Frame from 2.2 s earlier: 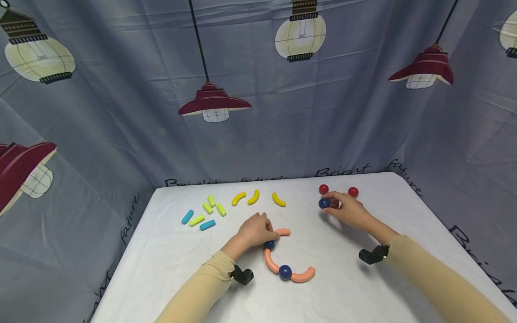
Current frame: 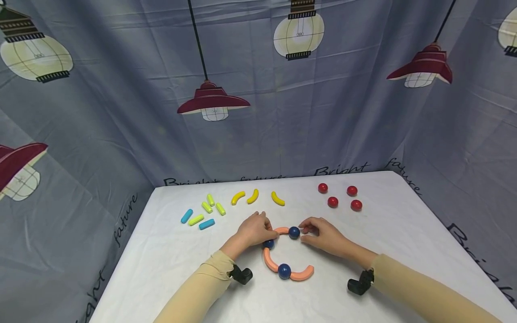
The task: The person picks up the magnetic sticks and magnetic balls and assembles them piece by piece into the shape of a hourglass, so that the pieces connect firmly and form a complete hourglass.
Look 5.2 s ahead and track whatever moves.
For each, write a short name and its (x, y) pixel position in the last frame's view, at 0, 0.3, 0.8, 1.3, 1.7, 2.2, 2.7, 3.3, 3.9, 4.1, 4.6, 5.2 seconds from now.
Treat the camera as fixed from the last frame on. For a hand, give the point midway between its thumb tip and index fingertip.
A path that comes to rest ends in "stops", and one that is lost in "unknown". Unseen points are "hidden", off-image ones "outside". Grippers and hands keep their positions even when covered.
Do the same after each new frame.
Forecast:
dark blue magnetic ball: (294, 232) (294, 233) (294, 233) (294, 233) (290, 233) (287, 231) (288, 232) (288, 231) (292, 228) (300, 230) (304, 240) (304, 240)
dark blue magnetic ball: (268, 243) (268, 243) (268, 243) (272, 250) (278, 258) (278, 258) (277, 258) (278, 257) (276, 249) (274, 236) (279, 225) (279, 226)
dark blue magnetic ball: (284, 271) (284, 271) (284, 271) (302, 261) (309, 255) (309, 254) (308, 254) (309, 254) (306, 255) (296, 258) (279, 253) (278, 253)
curved orange magnetic stick: (279, 231) (279, 231) (279, 231) (279, 235) (279, 239) (277, 238) (276, 239) (277, 238) (279, 234) (287, 228) (294, 228) (294, 228)
curved orange magnetic stick: (268, 260) (268, 260) (268, 260) (284, 265) (295, 266) (295, 266) (294, 266) (295, 266) (290, 262) (279, 253) (271, 239) (271, 239)
curved orange magnetic stick: (304, 275) (304, 275) (303, 273) (310, 248) (308, 240) (306, 238) (304, 236) (305, 238) (307, 242) (307, 247) (295, 255) (295, 255)
left hand: (278, 237) (278, 237) (278, 238) (279, 242) (281, 245) (283, 240) (282, 239) (285, 240) (282, 246) (279, 236) (280, 226) (246, 211)
right hand: (305, 235) (308, 254) (308, 276) (313, 251) (311, 236) (311, 240) (308, 238) (297, 231) (296, 228) (306, 230) (311, 244) (310, 244)

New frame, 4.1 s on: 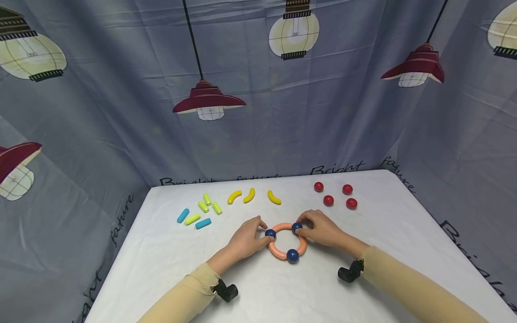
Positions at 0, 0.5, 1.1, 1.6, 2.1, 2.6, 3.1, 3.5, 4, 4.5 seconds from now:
dark blue magnetic ball: (296, 229) (300, 239) stops
dark blue magnetic ball: (271, 235) (275, 224) stops
dark blue magnetic ball: (292, 256) (275, 252) stops
curved orange magnetic stick: (275, 251) (267, 238) stops
curved orange magnetic stick: (303, 245) (291, 254) stops
light blue magnetic stick: (183, 215) (183, 215) (183, 215) (183, 215) (184, 213) (184, 208) (226, 197) (254, 203) (273, 214) (275, 213)
left hand: (275, 235) (276, 225) (242, 210) (189, 208) (184, 215) (186, 210) (231, 198) (258, 204) (279, 216) (280, 215)
right hand: (302, 229) (307, 242) stops

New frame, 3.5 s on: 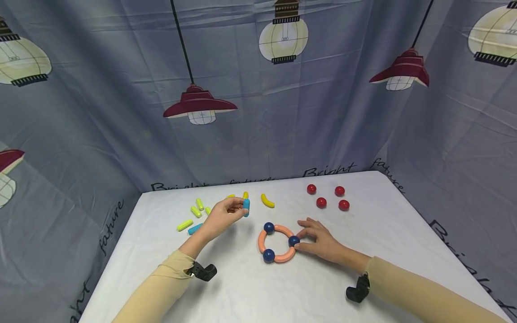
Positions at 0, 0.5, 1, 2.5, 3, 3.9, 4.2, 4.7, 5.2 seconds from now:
dark blue magnetic ball: (294, 241) (294, 241) (294, 241) (294, 241) (294, 241) (287, 247) (276, 254) stops
dark blue magnetic ball: (269, 228) (269, 228) (269, 228) (269, 228) (268, 230) (280, 222) (288, 229) (292, 237) (293, 237)
dark blue magnetic ball: (269, 256) (269, 256) (269, 256) (269, 256) (269, 256) (259, 238) (260, 230) (265, 228) (266, 229)
curved orange magnetic stick: (284, 230) (284, 230) (284, 230) (284, 230) (283, 230) (289, 232) (289, 243) (287, 253) (289, 253)
curved orange magnetic stick: (261, 241) (261, 241) (261, 241) (261, 241) (262, 243) (267, 224) (274, 224) (280, 227) (281, 227)
curved orange magnetic stick: (286, 257) (286, 257) (286, 257) (286, 257) (287, 257) (271, 251) (262, 247) stops
light blue magnetic stick: (246, 207) (267, 218) (268, 217) (268, 221) (268, 220) (280, 213) (289, 220) (294, 228) (295, 228)
left hand: (251, 208) (272, 219) (274, 219) (268, 235) (274, 254) (264, 237) (265, 229) (270, 227) (270, 227)

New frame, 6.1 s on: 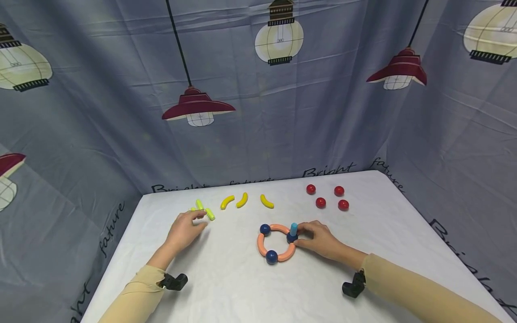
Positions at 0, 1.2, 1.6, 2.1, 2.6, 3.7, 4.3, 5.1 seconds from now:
light blue magnetic stick: hidden (195, 230) (195, 230) (200, 228) (229, 222) (263, 219) stops
left hand: (211, 219) (202, 229) (201, 230) (205, 229) (235, 223) (267, 219) (269, 219) (264, 238)

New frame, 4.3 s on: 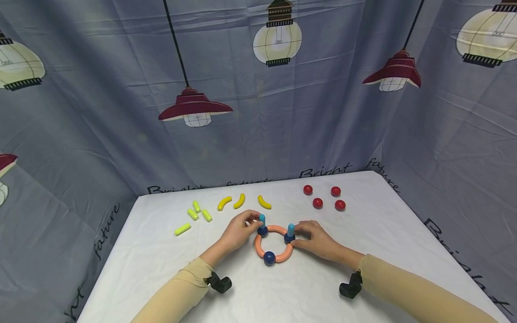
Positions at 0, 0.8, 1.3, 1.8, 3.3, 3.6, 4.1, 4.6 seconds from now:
dark blue magnetic ball: (269, 257) (269, 257) (270, 258) (262, 249) (263, 236) stops
dark blue magnetic ball: (289, 239) (289, 239) (290, 238) (288, 241) (279, 263) stops
dark blue magnetic ball: (263, 231) (263, 231) (262, 232) (267, 224) (292, 237) stops
curved orange magnetic stick: (285, 255) (285, 255) (286, 255) (277, 254) (265, 254) stops
curved orange magnetic stick: (277, 229) (277, 229) (277, 229) (258, 233) (277, 231) stops
curved orange magnetic stick: (258, 245) (258, 245) (259, 246) (281, 228) (293, 253) stops
light blue magnetic stick: (291, 230) (291, 230) (291, 229) (290, 232) (281, 255) stops
light blue magnetic stick: (262, 221) (262, 221) (262, 222) (268, 214) (294, 229) stops
left hand: (267, 220) (262, 239) (272, 257) (265, 249) (265, 234) (234, 222) (187, 224) (188, 229)

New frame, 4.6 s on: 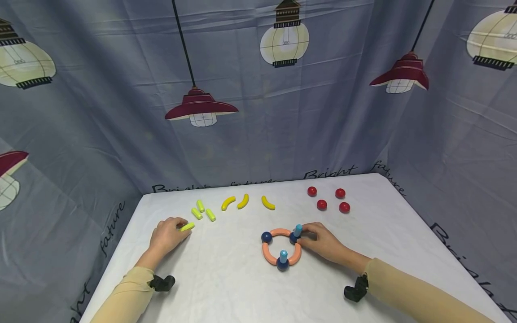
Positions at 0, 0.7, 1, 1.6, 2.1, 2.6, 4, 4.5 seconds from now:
lime green magnetic stick: (187, 227) (190, 228) (207, 222) (253, 227) (264, 226) stops
left hand: (192, 228) (195, 229) (213, 224) (259, 230) (269, 228) (272, 230) (271, 236) (271, 236)

